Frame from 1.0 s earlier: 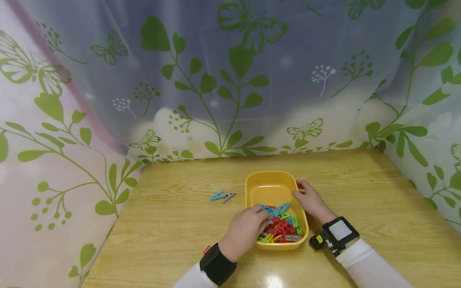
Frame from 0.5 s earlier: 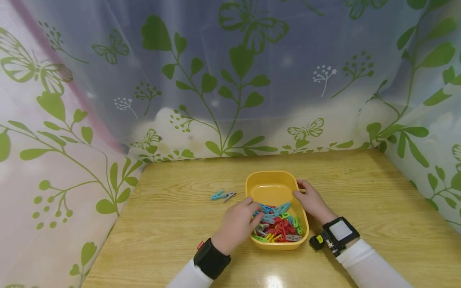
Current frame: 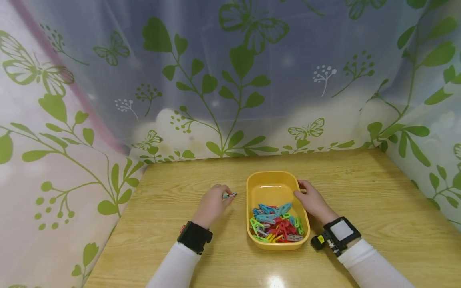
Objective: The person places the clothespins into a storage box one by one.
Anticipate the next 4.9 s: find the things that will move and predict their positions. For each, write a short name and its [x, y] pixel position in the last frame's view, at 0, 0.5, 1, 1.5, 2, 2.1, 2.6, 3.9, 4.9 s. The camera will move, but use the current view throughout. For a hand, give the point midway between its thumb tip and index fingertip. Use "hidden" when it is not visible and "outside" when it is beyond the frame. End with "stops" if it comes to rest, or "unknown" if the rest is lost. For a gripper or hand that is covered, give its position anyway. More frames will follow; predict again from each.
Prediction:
blue clothespin: [219, 196] [220, 196] [221, 196] [219, 195] [235, 192] [243, 194] [270, 210] [266, 213] [266, 213]
left hand: [233, 195] [223, 194] [220, 196] [216, 192] [234, 192] [240, 194] [262, 209] [235, 194] [225, 200]

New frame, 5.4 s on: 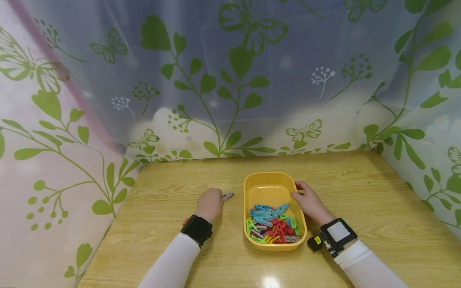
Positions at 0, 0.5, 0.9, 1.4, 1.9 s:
gray clothespin: [228, 196] [233, 188] [247, 191] [262, 203] hidden
left hand: [222, 198] [229, 193] [240, 195] [253, 206] unknown

